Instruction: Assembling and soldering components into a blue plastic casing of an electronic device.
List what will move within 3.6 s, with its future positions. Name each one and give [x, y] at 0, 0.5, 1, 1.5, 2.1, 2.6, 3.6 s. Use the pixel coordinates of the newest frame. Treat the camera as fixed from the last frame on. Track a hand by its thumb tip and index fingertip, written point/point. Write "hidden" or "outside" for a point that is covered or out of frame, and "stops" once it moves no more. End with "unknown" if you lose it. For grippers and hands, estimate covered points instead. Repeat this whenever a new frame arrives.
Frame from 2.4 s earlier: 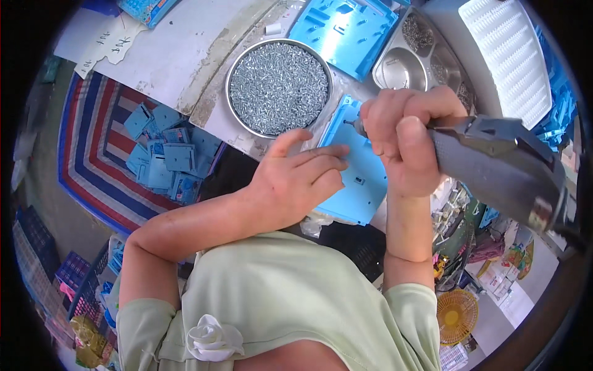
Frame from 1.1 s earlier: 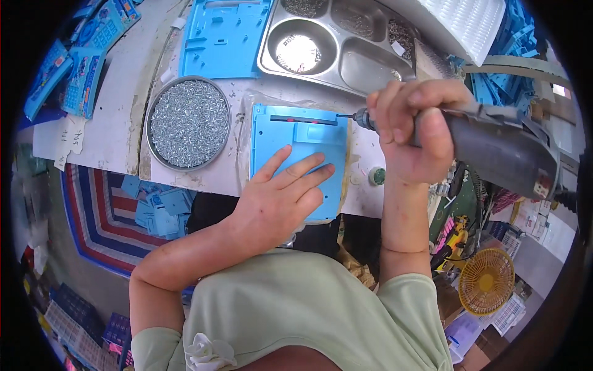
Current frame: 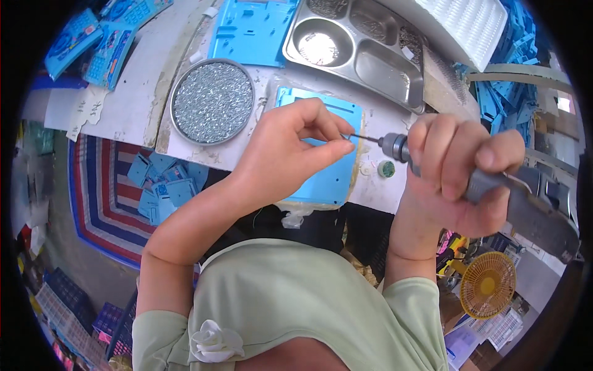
grey electric screwdriver: [491, 190] [427, 205] [370, 218] [347, 191] [283, 250] [311, 280] [456, 169]
left hand: [342, 146]/[334, 142] [290, 171]/[277, 175] [274, 176]/[259, 181] [242, 163]/[227, 169] [266, 182]/[265, 178] [256, 193]/[258, 177] [302, 169]/[322, 156]
right hand: [506, 208]/[492, 161] [479, 243]/[445, 178] [454, 280]/[411, 198] [270, 190]/[287, 157] [290, 272]/[283, 204] [278, 275]/[289, 231] [409, 141]/[410, 133]

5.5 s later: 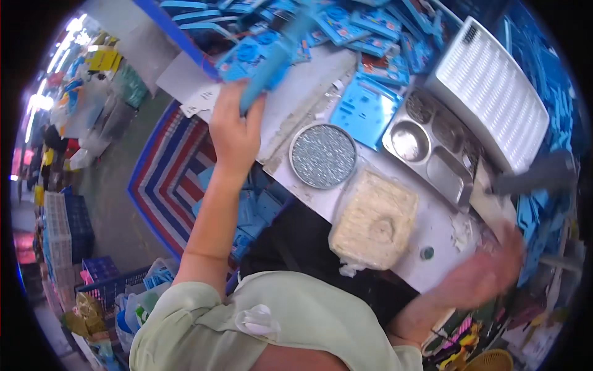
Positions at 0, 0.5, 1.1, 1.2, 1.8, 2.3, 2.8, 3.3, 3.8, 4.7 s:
open blue casing with circuit board and wires: hidden [388, 224] [379, 217] stops
left hand: [266, 88]/[259, 85] [341, 257]/[356, 248] [338, 253]/[346, 247] [345, 255]/[355, 247] [324, 238]/[320, 238] [329, 249]/[334, 243] [324, 251]/[331, 245] [326, 250]/[332, 244] [324, 245]/[334, 238] [321, 244]/[331, 236]
right hand: [475, 240]/[509, 213] [417, 229]/[399, 222] [397, 235]/[404, 236] [382, 248]/[389, 244] [348, 251]/[354, 237] [347, 262]/[356, 249] [474, 48]/[472, 39] [536, 90]/[536, 85] [381, 248]/[386, 245] [417, 253]/[426, 244]

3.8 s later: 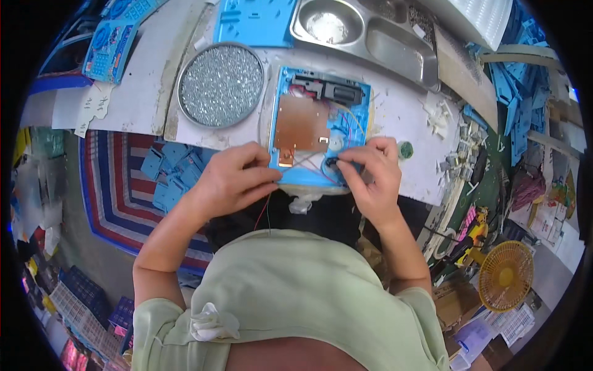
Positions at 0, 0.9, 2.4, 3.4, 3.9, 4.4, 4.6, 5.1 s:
long whitish plastic button with stem: hidden [419, 160] [377, 167] [404, 180] [384, 158] [351, 146] stops
left hand: [270, 188]/[276, 176] [266, 189]/[271, 175] [331, 150]/[344, 153] [341, 147]/[340, 142] [335, 135]/[334, 128] [319, 136]/[320, 133] [321, 139]/[320, 133] [307, 135]/[307, 132]
right hand: [341, 163]/[345, 159] [390, 153]/[397, 141] [361, 179]/[377, 153] [406, 192]/[399, 168] [381, 170]/[387, 151] [360, 158]/[361, 141] [351, 159]/[355, 140] [424, 149]/[429, 135]

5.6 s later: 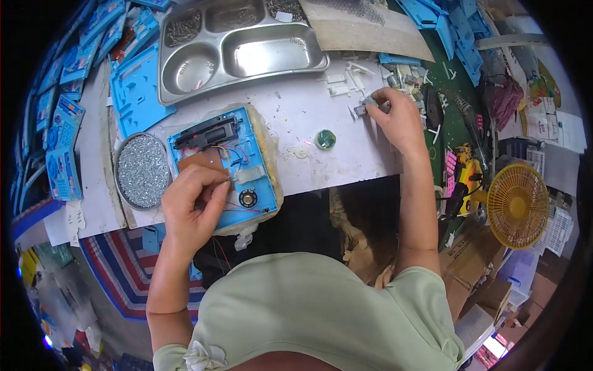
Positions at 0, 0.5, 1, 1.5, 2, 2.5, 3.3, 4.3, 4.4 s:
small grey plastic button: [369, 105] [334, 114] [352, 121] [374, 119] [351, 132] [350, 139] [337, 136] [268, 196] [267, 203]
left hand: [223, 183]/[220, 181] [317, 130]/[312, 117] [339, 116]/[351, 104] outside outside [293, 15]/[297, 12] [238, 233]/[236, 224] [261, 217]/[248, 201] [258, 217]/[246, 204]
right hand: [371, 108]/[376, 101] [331, 130]/[329, 105] [359, 119]/[353, 105] [377, 133]/[369, 101] [351, 145]/[345, 120] [350, 153]/[342, 129] [345, 147]/[330, 128] [278, 211]/[254, 180] [275, 208]/[253, 175]

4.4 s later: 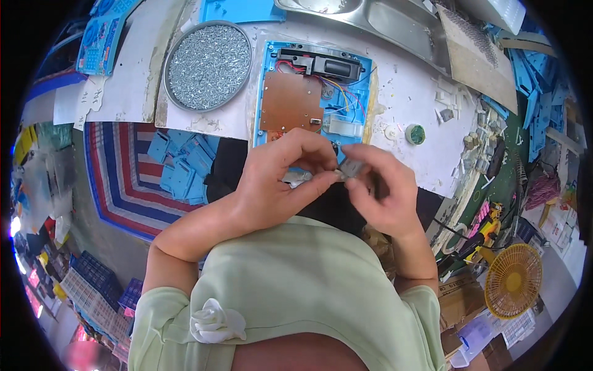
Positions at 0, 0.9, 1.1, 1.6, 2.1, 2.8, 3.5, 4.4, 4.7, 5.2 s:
small grey plastic button: [350, 168] [337, 173] [347, 167] [390, 107] [353, 100] hidden hidden hidden [351, 102] [351, 102]
left hand: [330, 177]/[330, 158] [313, 175]/[313, 167] [305, 160]/[309, 151] [328, 103]/[348, 93] [295, 115]/[308, 102] [295, 120]/[307, 103] [284, 117]/[300, 105] [247, 81]/[250, 68] [327, 115]/[328, 94] [322, 131]/[341, 117]
right hand: [351, 176]/[349, 132] [332, 184]/[344, 170] [346, 177]/[361, 162] [388, 120]/[395, 100] [358, 110]/[361, 93] [329, 95]/[319, 80] [331, 94]/[324, 83] [343, 97]/[347, 89] [355, 97]/[363, 89] [357, 94]/[361, 84]

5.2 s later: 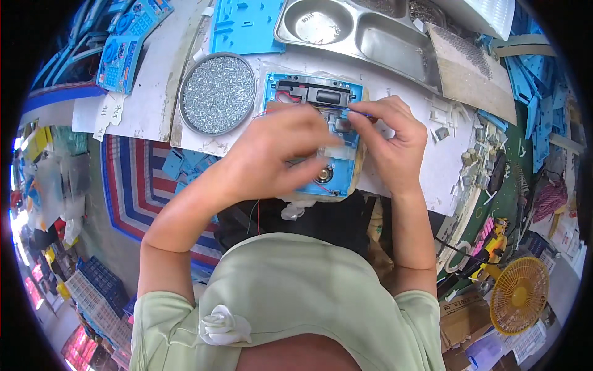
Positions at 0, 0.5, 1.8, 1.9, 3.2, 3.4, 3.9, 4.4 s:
left hand: [318, 155]/[334, 141] [335, 124]/[343, 115] [333, 127]/[337, 119] [333, 127]/[337, 119] [335, 127]/[338, 116] [335, 129]/[340, 116] [328, 129]/[336, 118] [326, 135]/[337, 128]
right hand: [350, 119]/[353, 109] [364, 130]/[376, 132] [389, 182]/[410, 174] [387, 182]/[408, 174] [378, 180]/[402, 174] [380, 179]/[403, 173] [394, 180]/[415, 173] [384, 186]/[406, 179]

